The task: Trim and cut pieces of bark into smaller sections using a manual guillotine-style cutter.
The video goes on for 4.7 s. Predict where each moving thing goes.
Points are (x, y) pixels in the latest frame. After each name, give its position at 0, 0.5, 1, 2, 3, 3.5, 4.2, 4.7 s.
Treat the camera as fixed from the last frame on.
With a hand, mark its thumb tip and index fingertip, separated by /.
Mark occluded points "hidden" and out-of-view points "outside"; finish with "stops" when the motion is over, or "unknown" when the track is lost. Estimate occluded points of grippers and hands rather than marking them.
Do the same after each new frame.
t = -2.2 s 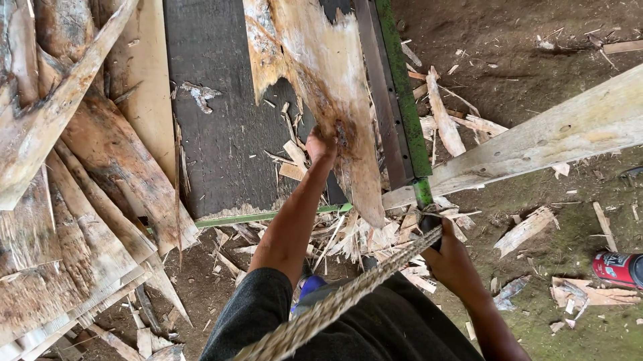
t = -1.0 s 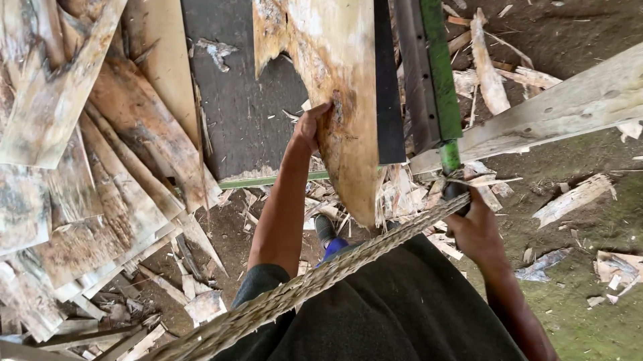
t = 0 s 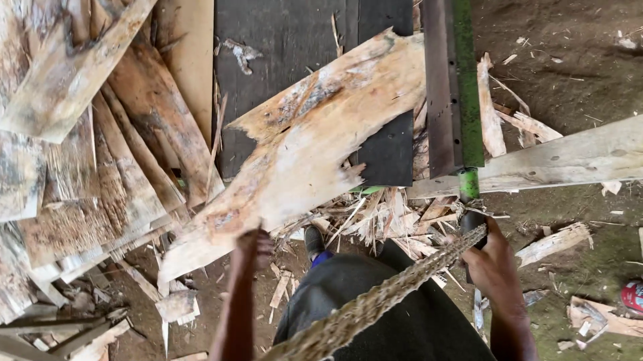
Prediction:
green guillotine blade arm with black handle: (456, 110) (457, 110) (455, 119) (437, 119) (452, 110) (456, 124) (456, 124) (463, 122)
long jagged bark sheet with brown knot: (301, 150) (275, 173) (235, 133) (255, 135) (292, 110) (298, 131) (188, 46) (249, 128)
left hand: (256, 222)/(261, 231) (254, 219)/(258, 219) (194, 170)/(188, 173) (216, 161)/(211, 162) (320, 189)/(325, 187) (276, 189)/(270, 180) (277, 103)/(268, 99) (344, 134)/(332, 136)
right hand: (451, 240)/(467, 227) (469, 245)/(468, 224) (465, 257)/(476, 222) (429, 237)/(439, 218) (459, 242)/(465, 222) (371, 247)/(361, 230) (423, 235)/(415, 222) (471, 244)/(466, 227)

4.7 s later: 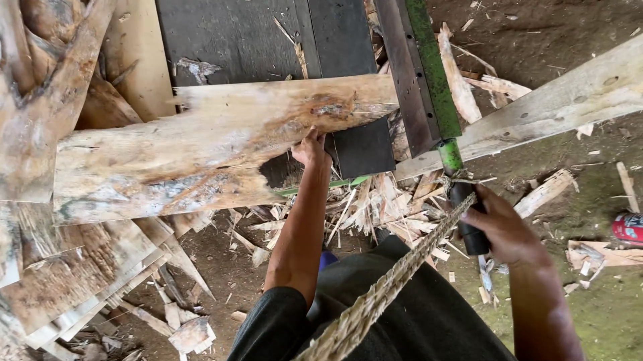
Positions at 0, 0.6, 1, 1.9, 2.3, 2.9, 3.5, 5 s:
green guillotine blade arm with black handle: (426, 95) (416, 99) (419, 97) (432, 85) (400, 96) outside stops
long jagged bark sheet with brown knot: (216, 145) (220, 149) (216, 147) (226, 145) (218, 146) (271, 237) (250, 181) hidden
left hand: (314, 129)/(303, 134) (224, 211)/(224, 215) (225, 190)/(229, 190) (229, 189)/(230, 189) (241, 187)/(227, 191) (242, 225)/(238, 223) (234, 243)/(229, 228) (246, 260)/(243, 256)
right hand: (460, 214)/(452, 197) (437, 213)/(446, 197) (442, 214)/(453, 195) (457, 210)/(469, 199) (417, 210)/(422, 199) (427, 184)/(434, 172) (408, 197)/(407, 190) (312, 202)/(308, 196)

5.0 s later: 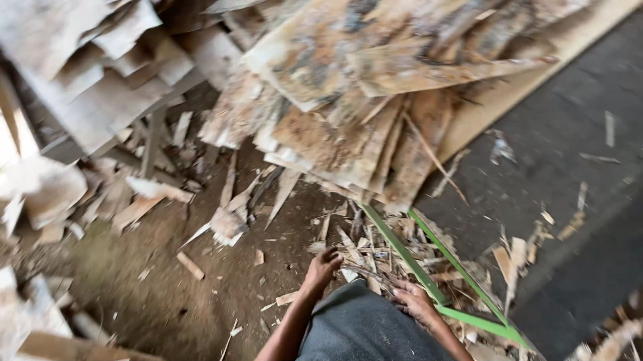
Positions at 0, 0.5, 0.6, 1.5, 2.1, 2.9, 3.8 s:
forked bark piece with long prong: (422, 70) (422, 70) (422, 70) (429, 170) (494, 288) (557, 323) (589, 316)
left hand: (340, 256)/(335, 247) (363, 143)/(372, 150) (356, 116)/(365, 124) (396, 231)/(397, 218) (409, 280)/(415, 293) (478, 301)/(482, 303) (505, 307)/(507, 295)
right hand: (394, 289)/(393, 280) (405, 329)/(405, 323) (405, 331)/(403, 324) (426, 283)/(422, 272) (462, 329)/(464, 317) outside outside

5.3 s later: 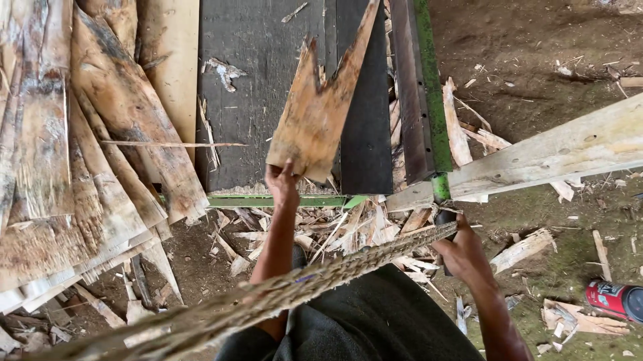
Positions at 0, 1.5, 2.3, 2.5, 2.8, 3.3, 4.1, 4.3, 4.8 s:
green guillotine blade arm with black handle: (422, 110) (407, 121) (428, 118) (428, 127) (434, 124) (434, 124) (434, 124) (432, 113) (425, 111)
forked bark piece with long prong: (316, 115) (347, 134) (336, 122) (335, 135) (353, 187) (409, 201) (332, 167) (328, 154) (337, 132)
short rectangular bark piece: hidden hidden hidden hidden hidden (286, 165) (254, 142) stops
left hand: (290, 160)/(280, 153) (304, 111)/(295, 103) (299, 125)/(288, 116) (304, 164)/(297, 157) (327, 221)/(329, 213) (285, 210)/(284, 204) (283, 201)/(292, 186) (282, 172)/(290, 156) (287, 137)/(289, 115)
right hand: (437, 241)/(446, 216) (419, 236)/(429, 210) (441, 238)/(455, 211) (445, 240)/(447, 215) (393, 239)/(392, 223) (393, 234)/(391, 233) (467, 216)/(444, 209) (447, 239)/(445, 208) (438, 220)/(434, 211)

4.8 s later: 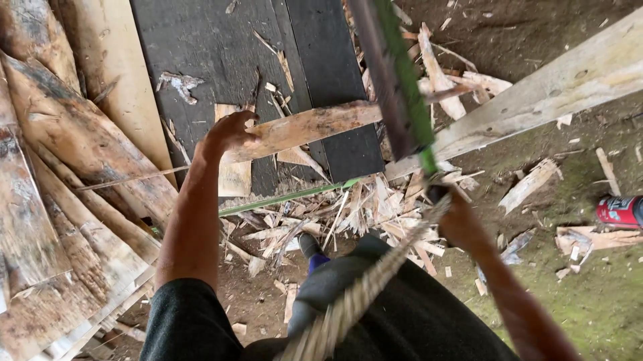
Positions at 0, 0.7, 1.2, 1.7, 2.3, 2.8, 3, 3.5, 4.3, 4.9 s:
green guillotine blade arm with black handle: (398, 90) (388, 85) (380, 40) (389, 51) (392, 65) (405, 85) (404, 87) (429, 84) (391, 93) (404, 97)
forked bark piece with long prong: (311, 125) (294, 132) (226, 175) hidden hidden hidden hidden hidden hidden hidden
short rectangular bark piece: (234, 170) (234, 170) (234, 170) (234, 170) (226, 140) (295, 132) (325, 120) (337, 113) (316, 123) (335, 184)
left hand: (260, 142)/(257, 117) (270, 184)/(272, 168) (224, 235)/(220, 222) (162, 186)/(126, 184) (239, 179)/(201, 180) (262, 151)/(256, 139) (286, 129)/(283, 115) (303, 114)/(289, 98) (288, 149)/(284, 141) (293, 196)/(292, 187)
right hand: (431, 201)/(425, 192) (417, 204)/(424, 195) (440, 199)/(430, 186) (437, 198)/(434, 186) (441, 198)/(435, 190) (435, 208)/(436, 195) (441, 215)/(437, 185) (461, 198)/(460, 193) (430, 220)/(430, 193) (419, 206)/(417, 183)

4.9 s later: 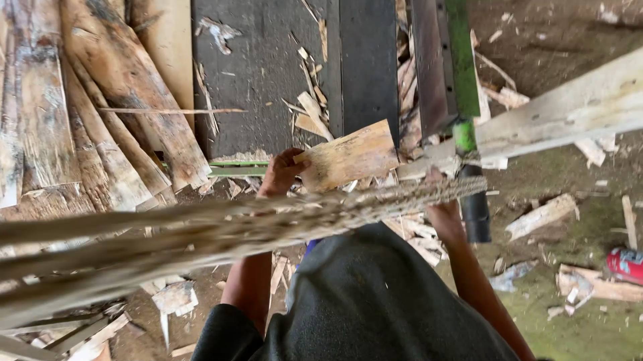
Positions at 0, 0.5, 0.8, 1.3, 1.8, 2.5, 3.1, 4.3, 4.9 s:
short rectangular bark piece: (349, 156) (342, 163) (281, 163) hidden hidden hidden hidden hidden hidden
left hand: (305, 160)/(306, 152) (305, 183)/(304, 175) (254, 184)/(250, 177) outside (182, 172)/(162, 176) (290, 238)/(287, 231) (86, 233)/(89, 228) (59, 219)/(75, 218) (100, 239)/(112, 240)
right hand: (426, 191)/(429, 170) (388, 182)/(384, 176) (401, 181)/(393, 174) (386, 179)/(378, 170) (382, 193)/(375, 181) (383, 223)/(376, 211) (273, 187)/(273, 176) (127, 159)/(137, 135) (122, 108)/(105, 73)

